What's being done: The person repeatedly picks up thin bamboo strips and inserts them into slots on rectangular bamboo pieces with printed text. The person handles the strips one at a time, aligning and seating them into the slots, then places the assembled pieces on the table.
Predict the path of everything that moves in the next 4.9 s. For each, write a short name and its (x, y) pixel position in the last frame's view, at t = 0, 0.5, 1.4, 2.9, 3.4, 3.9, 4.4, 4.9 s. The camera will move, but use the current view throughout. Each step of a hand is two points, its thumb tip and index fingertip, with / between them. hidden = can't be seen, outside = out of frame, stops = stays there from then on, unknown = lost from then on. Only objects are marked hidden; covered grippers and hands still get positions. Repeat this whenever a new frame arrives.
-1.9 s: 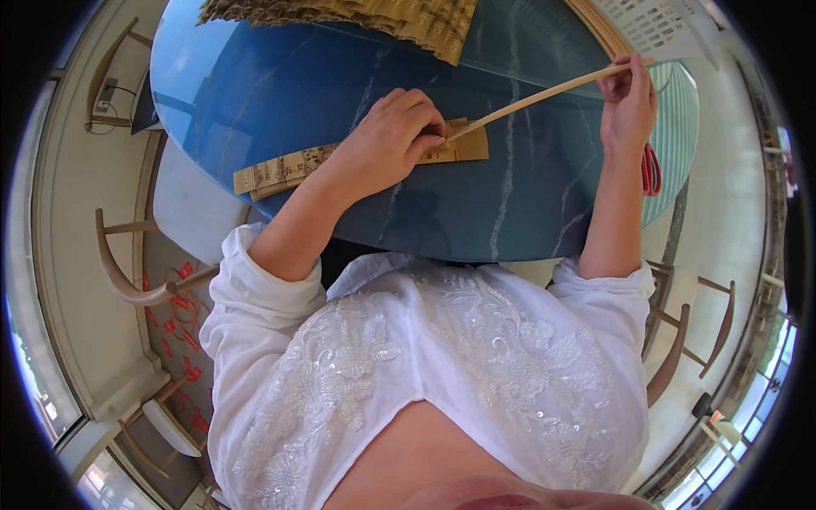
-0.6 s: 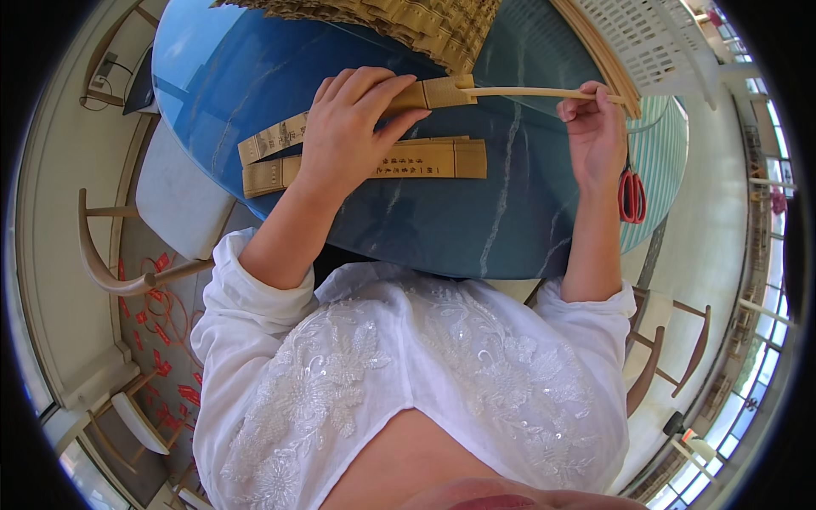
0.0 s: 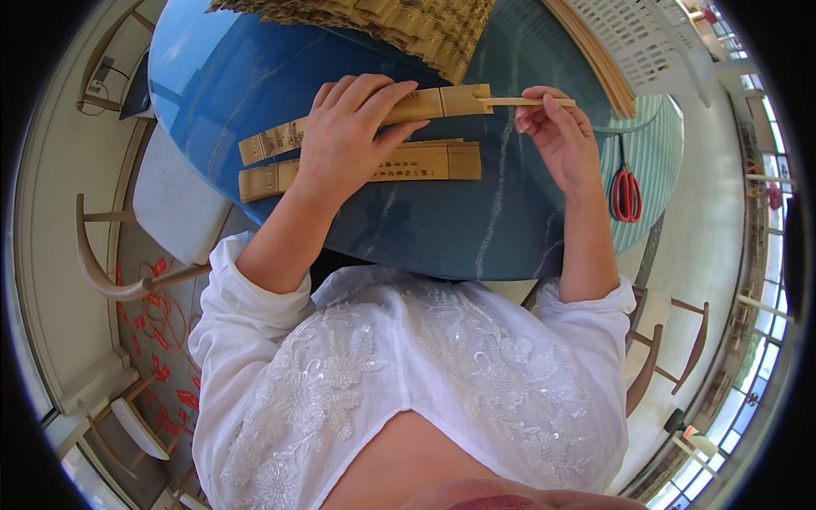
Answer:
thin bamboo stick: (504, 101) (500, 98) (486, 132) hidden hidden hidden hidden hidden
thin bamboo stick: hidden hidden hidden (622, 53) (585, 97) (568, 99) (499, 107) (500, 105)
left hand: (414, 121)/(416, 82) (414, 123)/(412, 84) (422, 147)/(431, 110) (416, 128)/(417, 91) (418, 127)/(415, 90) (416, 127)/(418, 90) (416, 129)/(418, 95) (416, 131)/(421, 97)
right hand: (554, 99)/(523, 89) (556, 93)/(539, 92) (489, 138)/(476, 120) (677, 125)/(670, 117) (680, 125)/(668, 122) (664, 107)/(652, 106) (529, 103)/(518, 101) (553, 98)/(526, 89)

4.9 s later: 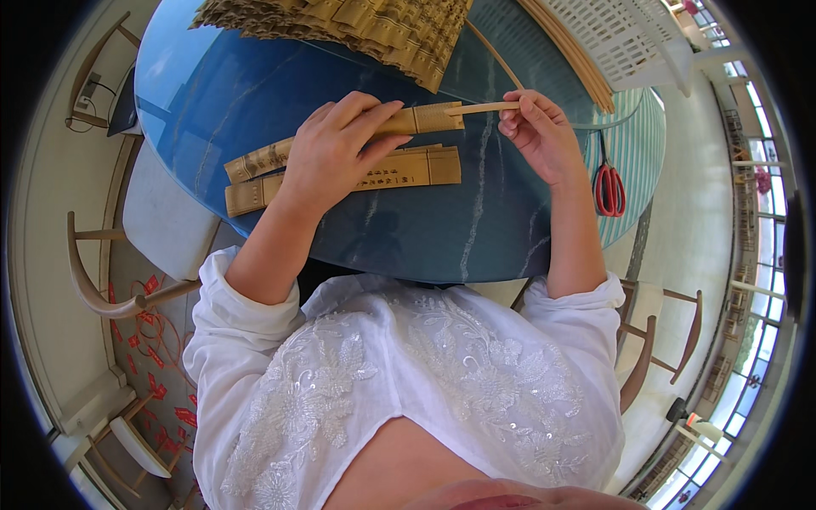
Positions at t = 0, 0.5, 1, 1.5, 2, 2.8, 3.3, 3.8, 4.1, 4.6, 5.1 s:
printed brown paper sleeve: (342, 134) (347, 144) (380, 123) (407, 94) outside outside outside stops
thin bamboo stick: (477, 108) (462, 137) hidden hidden hidden hidden hidden hidden hidden hidden hidden
thin bamboo stick: (502, 64) (502, 64) (502, 64) (502, 64) (513, 70) (519, 59) (540, 52) (578, 82) (582, 84) (614, 93) (541, 119)
left hand: (395, 139)/(397, 105) (402, 155)/(413, 121) (386, 134)/(397, 104) (349, 111)/(357, 86) (310, 27)/(318, 30) (354, 15)/outside (386, 195)/(397, 144) (372, 184)/(375, 155) (371, 185)/(374, 158) (362, 164)/(362, 156) (335, 171)/(330, 162)
right hand: (528, 99)/(502, 91) (468, 128)/(438, 127) (499, 101)/(476, 101) (533, 82)/(511, 81) (512, 92)/(521, 73) (537, 98)/(536, 94) (552, 90)/(554, 83) (572, 80)/(568, 59) (578, 81)/(572, 59) (616, 101)/(602, 72) (582, 85)/(562, 85)

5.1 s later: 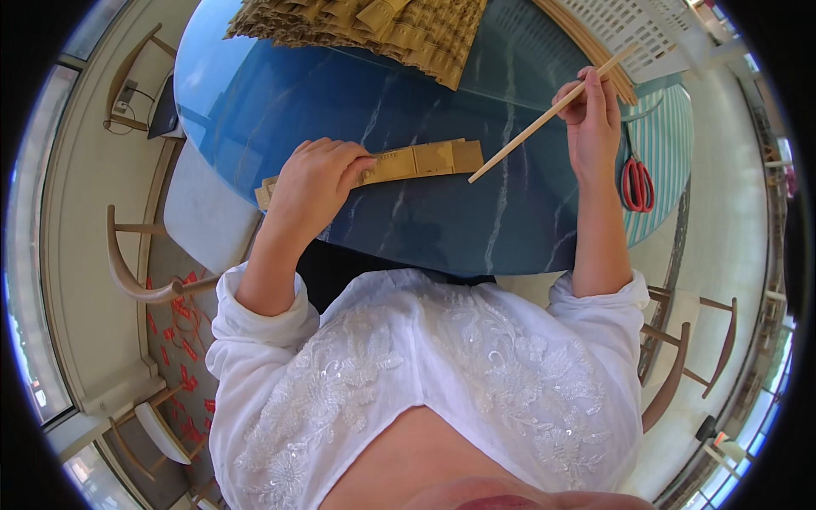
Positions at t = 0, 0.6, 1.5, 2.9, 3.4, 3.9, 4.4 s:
printed brown paper sleeve: (372, 167) (361, 170) (362, 171) (353, 172) (351, 171) (364, 143) (353, 122)
thin bamboo stick: (556, 108) (545, 99) (542, 98) (544, 99) (548, 99) (513, 101) (497, 90)
left hand: (365, 165)/(361, 158) (436, 162)/(440, 149) (440, 157)/(437, 149) (429, 142)/(432, 134) (434, 139)/(433, 134) (441, 129)/(433, 97) (401, 122)/(394, 87)
right hand: (596, 73)/(577, 76) (578, 72)/(564, 75) (571, 72)/(559, 75) (588, 81)/(572, 79) (585, 82)/(569, 80) (516, 103)/(500, 95) (571, 79)/(563, 67)

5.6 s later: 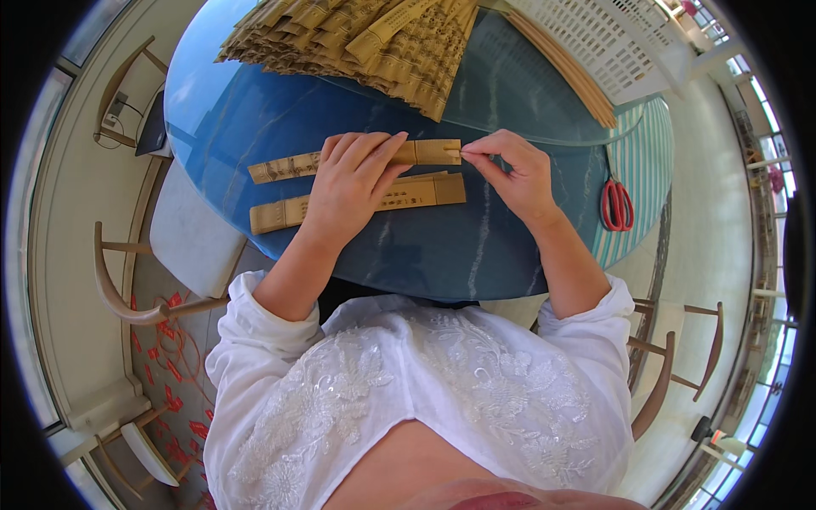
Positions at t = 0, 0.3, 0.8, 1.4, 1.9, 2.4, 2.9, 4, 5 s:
printed brown paper sleeve: (354, 156) (353, 156) (353, 158) (347, 156) (345, 156) (342, 158) (343, 159) (363, 146) (380, 160)
thin bamboo stick: hidden hidden hidden (577, 64) (552, 123) (553, 123) (477, 123) (486, 124) (490, 145)
left hand: (402, 168)/(405, 133) (392, 165)/(394, 130) (393, 166)/(395, 131) (395, 166)/(395, 129) (394, 165)/(392, 129) (394, 162)/(391, 126) (391, 160)/(388, 126) (387, 157)/(387, 149) (396, 179)/(401, 172)
right hand: (465, 157)/(467, 149) (538, 109)/(545, 95) (587, 115)/(593, 109) (642, 109)/(637, 104) (661, 123)/(651, 122) (660, 125)/(653, 123) (531, 114)/(527, 110) (532, 113)/(519, 121) (515, 136)/(484, 126)

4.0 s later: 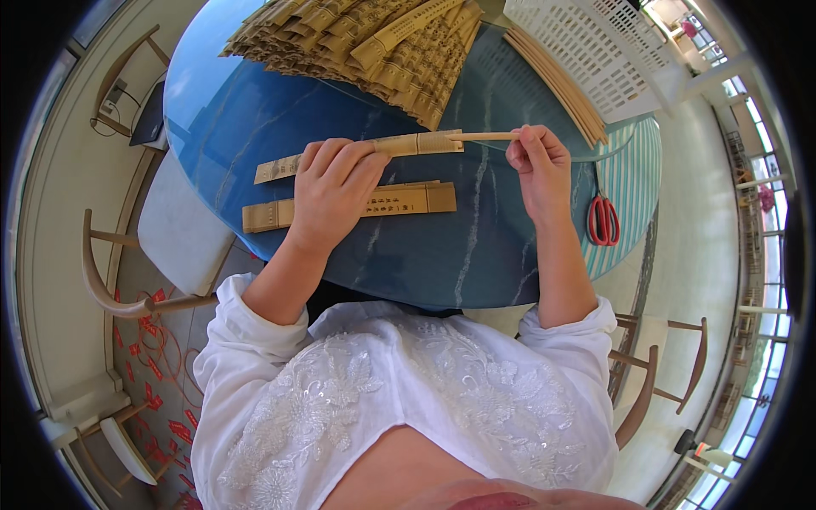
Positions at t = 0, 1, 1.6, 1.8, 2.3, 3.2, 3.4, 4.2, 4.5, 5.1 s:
printed brown paper sleeve: (403, 28) (403, 28) (403, 28) (403, 28) (403, 28) (403, 28) (403, 28) (418, 40) (421, 40) outside
printed brown paper sleeve: (360, 150) (376, 165) (382, 172) (377, 169) (431, 137) (412, 18) (408, 18) (425, 33) (427, 35) outside
thin bamboo stick: (481, 136) (484, 157) (480, 172) hidden hidden hidden hidden hidden hidden hidden
left hand: (382, 163)/(383, 155) (389, 185)/(396, 179) (392, 192)/(399, 187) (390, 191)/(399, 185) (363, 150)/(370, 133) (348, 44)/(359, 21) (353, 42)/(361, 23) (394, 69)/(390, 48) (391, 68)/(388, 45) (380, 21)/outside
right hand: (526, 128)/(513, 136) (508, 149)/(479, 138) (496, 163)/(454, 161) (488, 166)/(458, 163) (546, 131)/(531, 105) (562, 133)/(575, 123) (564, 134)/(572, 128) (563, 129)/(569, 129) stops

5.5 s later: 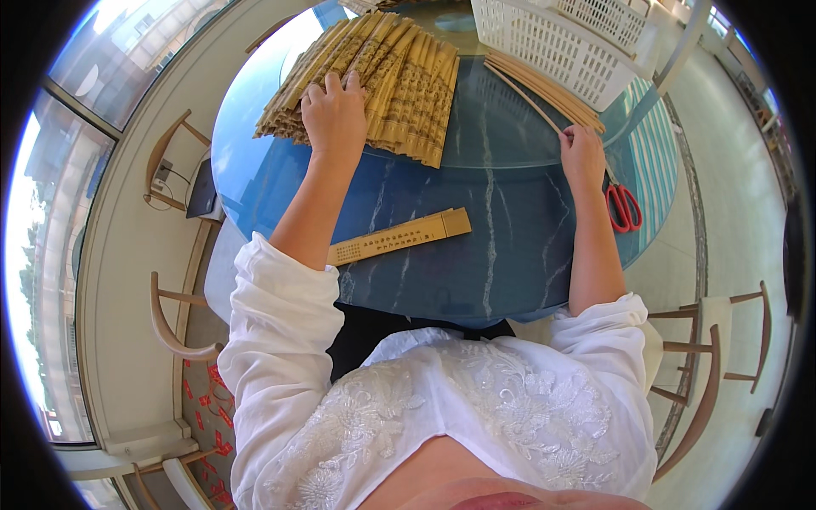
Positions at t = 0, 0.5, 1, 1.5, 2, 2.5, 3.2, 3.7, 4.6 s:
printed brown paper sleeve: (391, 238) (391, 238) (391, 238) (381, 240) (382, 242) (382, 242) (376, 230) (371, 248) (369, 249)
thin bamboo stick: (529, 101) (551, 65) (560, 152) (530, 154) (547, 149) (552, 145) (539, 148) (516, 160) (512, 164)
left hand: (353, 92)/(350, 72) (373, 97)/(366, 72) (460, 194)/(457, 174) (440, 214)/(436, 209) (416, 248)/(411, 229) (408, 242)/(405, 229) (372, 223)/(365, 225) (410, 240)/(409, 224) (428, 227)/(427, 222)
right hand: (561, 134)/(567, 135) (561, 113)/(564, 117) (485, 163)/(478, 162) (479, 178)/(475, 179) (505, 161)/(492, 166) (494, 158)/(485, 162) (496, 152)/(490, 157) (481, 178)/(478, 178) (474, 190)/(473, 192)

